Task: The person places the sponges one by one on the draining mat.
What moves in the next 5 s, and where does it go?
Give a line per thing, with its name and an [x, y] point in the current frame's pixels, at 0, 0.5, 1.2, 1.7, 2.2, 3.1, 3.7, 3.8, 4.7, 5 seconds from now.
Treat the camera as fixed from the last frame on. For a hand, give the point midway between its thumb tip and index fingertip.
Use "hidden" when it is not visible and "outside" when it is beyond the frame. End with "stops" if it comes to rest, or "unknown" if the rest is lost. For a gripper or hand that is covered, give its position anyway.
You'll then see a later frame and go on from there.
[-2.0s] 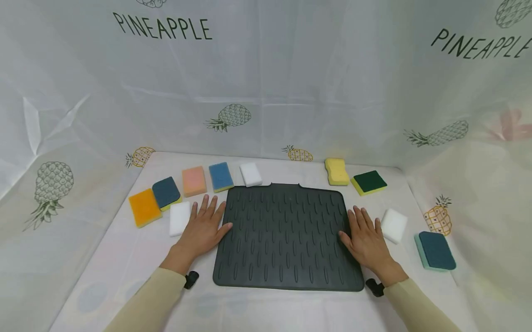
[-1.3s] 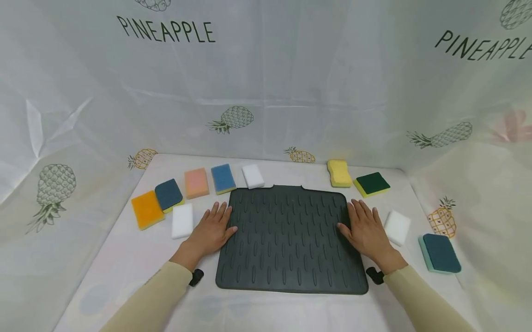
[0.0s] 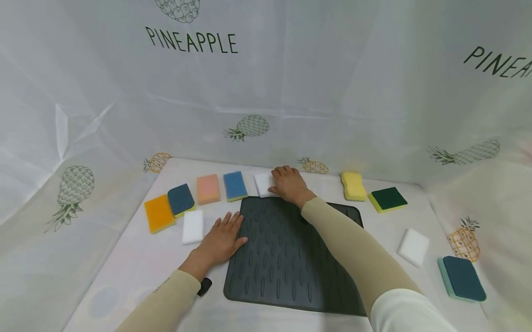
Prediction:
white sponge: [263, 184] [263, 182] [266, 181] [260, 191] [257, 206] [257, 211] stops
right hand: [272, 181] [269, 181] [273, 182] [266, 192] [261, 207] [260, 211] unknown

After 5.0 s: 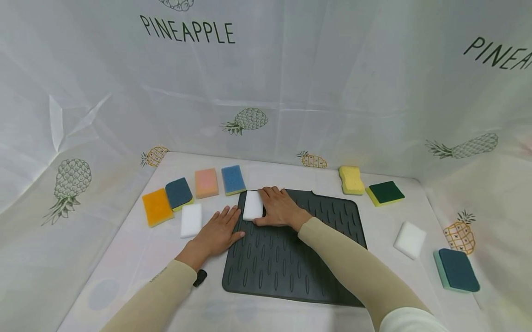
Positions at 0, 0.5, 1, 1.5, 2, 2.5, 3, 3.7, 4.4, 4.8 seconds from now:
yellow contoured sponge: [351, 180] [351, 180] [351, 180] [351, 180] [351, 180] [352, 180] [354, 180] [357, 181] [313, 189] [289, 199]
right hand: [256, 206] [262, 202] [303, 187] [354, 181] [363, 183] [366, 179] [364, 179] [368, 183] [322, 191] [295, 201]

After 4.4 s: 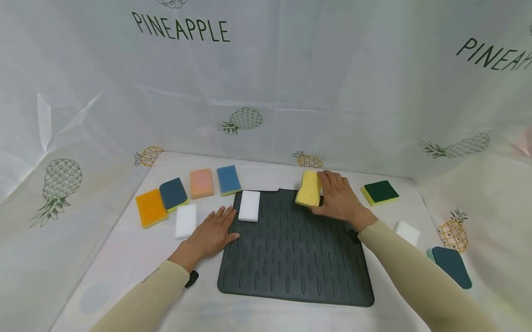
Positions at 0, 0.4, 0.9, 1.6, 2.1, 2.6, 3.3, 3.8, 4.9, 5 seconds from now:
yellow contoured sponge: [309, 189] [285, 199] [275, 204] stops
right hand: [317, 191] [291, 201] [280, 206] [277, 207] [277, 207] [276, 207] [296, 190] [354, 180] [391, 191] [390, 193]

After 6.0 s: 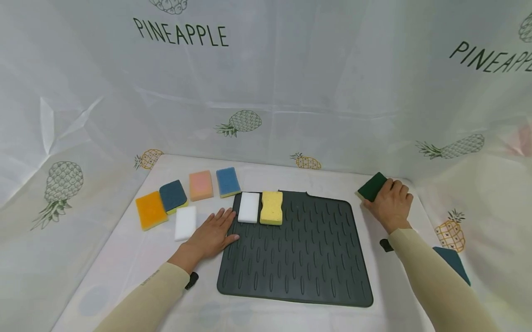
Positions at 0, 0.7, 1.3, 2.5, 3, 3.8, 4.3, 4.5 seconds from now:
green and yellow sponge: [372, 187] [352, 186] [332, 191] [296, 208] stops
right hand: [383, 195] [363, 189] [341, 193] [301, 210] stops

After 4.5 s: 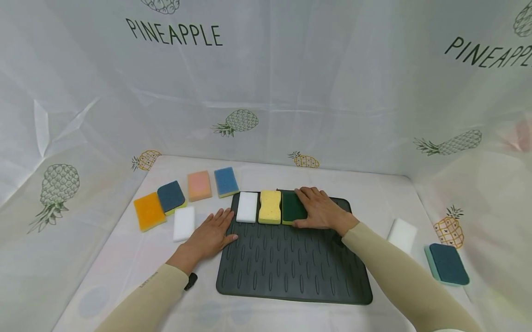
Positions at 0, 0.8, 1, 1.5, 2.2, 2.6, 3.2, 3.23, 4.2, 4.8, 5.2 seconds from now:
white sponge: [402, 235] [402, 235] [402, 235] [403, 236] [405, 236] [405, 236] [405, 236] [405, 236] [374, 212] [333, 208] [323, 210]
right hand: [296, 208] [315, 194] [331, 197] [379, 213] [421, 239] [422, 238] [420, 245] [420, 246] [382, 215] [341, 211] [329, 212]

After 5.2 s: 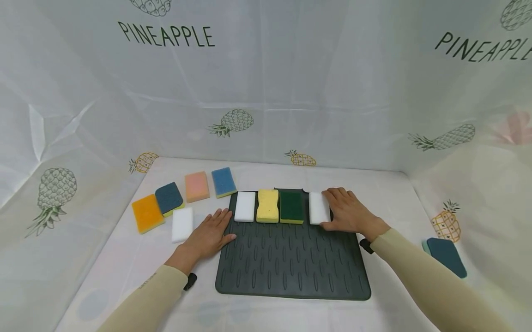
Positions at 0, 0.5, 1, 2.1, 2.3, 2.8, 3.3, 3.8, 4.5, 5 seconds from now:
right hand: [326, 209] [321, 210] [319, 210] [320, 209] [320, 209] [319, 210] [321, 209] [346, 209] [427, 238] [457, 258]

